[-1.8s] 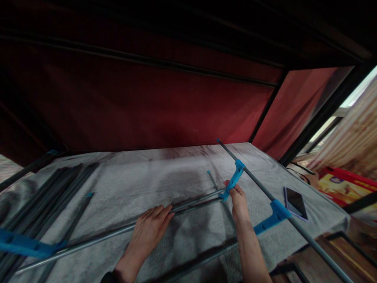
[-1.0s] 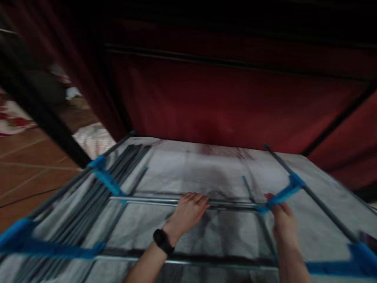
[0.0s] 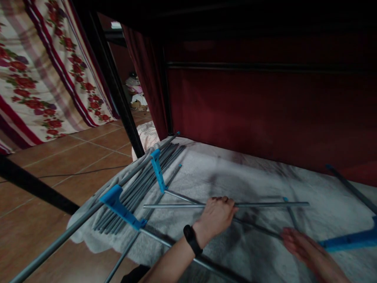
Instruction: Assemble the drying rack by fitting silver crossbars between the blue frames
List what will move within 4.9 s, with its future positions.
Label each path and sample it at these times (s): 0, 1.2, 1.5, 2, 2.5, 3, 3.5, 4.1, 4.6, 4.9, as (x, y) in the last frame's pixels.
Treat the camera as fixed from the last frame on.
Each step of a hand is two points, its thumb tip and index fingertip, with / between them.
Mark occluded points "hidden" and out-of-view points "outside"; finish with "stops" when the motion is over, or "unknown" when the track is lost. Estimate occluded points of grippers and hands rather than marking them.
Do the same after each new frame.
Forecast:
silver metal crossbar: (219, 205) (206, 175) (207, 174) (193, 117) (224, 197) (223, 208) (225, 202) (221, 199) (220, 199) (219, 197)
left hand: (236, 210)/(233, 210) (199, 168)/(172, 146) (220, 180)/(203, 163) (206, 176)/(201, 157) (230, 200)/(241, 189) (226, 212)/(239, 206) (215, 204)/(224, 203) (206, 196)/(212, 195) (205, 194)/(209, 196) (204, 193)/(209, 195)
right hand: (298, 241)/(294, 236) (266, 212)/(267, 211) (256, 211)/(258, 211) (259, 214)/(255, 211) (266, 213)/(263, 210) (266, 209)/(264, 209) (277, 212)/(279, 213) (278, 216)/(279, 215) (273, 214)/(276, 217) (270, 216)/(273, 217)

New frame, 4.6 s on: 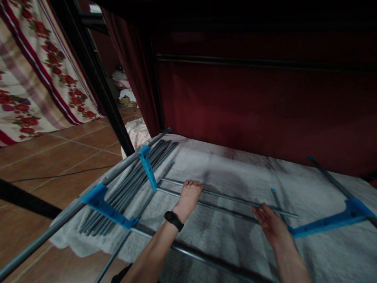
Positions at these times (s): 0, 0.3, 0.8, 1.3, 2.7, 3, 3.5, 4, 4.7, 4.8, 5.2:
silver metal crossbar: (212, 193) (211, 192) (213, 189) (218, 190) (231, 197) (228, 197) (219, 197) (220, 197) (217, 198) stops
left hand: (197, 190)/(201, 191) (196, 189)/(201, 190) (191, 185)/(198, 184) (193, 184)/(198, 183) (200, 192)/(206, 193) (199, 192)/(205, 190) (200, 195)/(205, 192) (203, 197)/(206, 194) (205, 199)/(206, 198) (205, 198)/(208, 198) (208, 197)/(210, 196)
right hand: (262, 205)/(264, 207) (259, 207)/(261, 207) (268, 204)/(270, 206) (273, 201)/(275, 208) (271, 204)/(274, 208) (271, 204)/(272, 208) (269, 206)/(269, 206) (266, 205)/(267, 207) (268, 206)/(270, 207) (268, 205)/(270, 208) (265, 202)/(269, 206)

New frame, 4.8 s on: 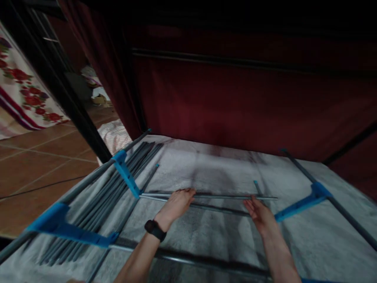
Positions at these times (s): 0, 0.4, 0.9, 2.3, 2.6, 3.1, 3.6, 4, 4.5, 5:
silver metal crossbar: (203, 196) (205, 195) (203, 197) (208, 195) (209, 194) (211, 192) (207, 188) (204, 187) (202, 185) (197, 182)
left hand: (193, 199)/(196, 198) (196, 197)/(198, 196) (198, 199)/(199, 196) (196, 198)/(198, 196) (191, 196)/(194, 194) (176, 189)/(180, 187) (168, 182)/(164, 172) (162, 175)/(151, 167) (158, 174)/(151, 170) (170, 175)/(169, 173)

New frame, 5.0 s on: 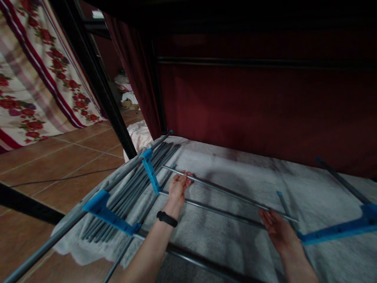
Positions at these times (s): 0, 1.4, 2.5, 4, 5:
silver metal crossbar: (213, 186) (196, 177) (228, 163) (223, 196) (226, 202)
left hand: (187, 175)/(186, 173) (196, 174)/(193, 171) (219, 190)/(219, 180) (206, 195)/(210, 193) (214, 204)/(214, 203)
right hand: (269, 211)/(271, 211) (243, 222)/(238, 217) (251, 212)/(242, 206) (281, 205)/(282, 206) (283, 205)/(284, 207)

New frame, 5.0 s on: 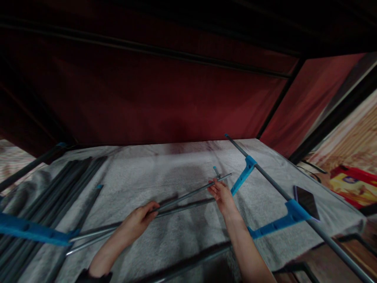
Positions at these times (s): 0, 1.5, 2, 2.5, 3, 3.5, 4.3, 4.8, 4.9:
silver metal crossbar: (170, 204) (167, 206) (165, 205) (165, 206) (165, 206) (164, 205) (162, 205) (165, 204) (167, 203)
left hand: (157, 213)/(159, 211) (158, 213)/(156, 217) (156, 215)/(154, 217) (156, 215)/(154, 215) (159, 213)/(161, 211) (153, 214)/(153, 211) (150, 215)/(149, 214) (155, 213)/(158, 210) (156, 212)/(159, 209)
right hand: (214, 180)/(215, 181) (208, 184)/(211, 183) (214, 180)/(213, 181) (216, 180)/(216, 181) (210, 183)/(212, 183) (214, 180)/(215, 181) (221, 178)/(218, 180) (209, 182)/(211, 183) (209, 182)/(211, 184)

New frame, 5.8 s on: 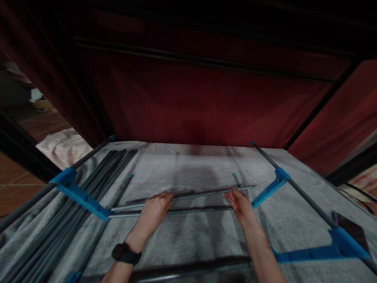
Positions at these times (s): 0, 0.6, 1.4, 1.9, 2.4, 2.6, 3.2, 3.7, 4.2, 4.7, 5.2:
silver metal crossbar: (190, 197) (184, 200) (183, 199) (181, 200) (180, 206) (180, 207) (181, 207) (178, 207) (176, 208) (175, 205) (179, 203)
left hand: (169, 202)/(172, 201) (173, 204)/(179, 203) (175, 204)/(178, 201) (172, 204)/(175, 200) (179, 208)/(180, 206) (177, 211)/(177, 211) (181, 207)/(181, 211) (182, 207)/(183, 207) (181, 208)/(182, 206) (178, 208)/(181, 205) (178, 205)/(180, 203)
right hand: (231, 189)/(234, 191) (232, 191)/(232, 191) (231, 191)/(232, 191) (234, 187)/(236, 190) (235, 188)/(236, 189) (238, 189)/(239, 189) (234, 188)/(235, 189) (224, 190)/(227, 190) (235, 187)/(232, 189) (243, 187)/(238, 189) (234, 189)/(233, 189)

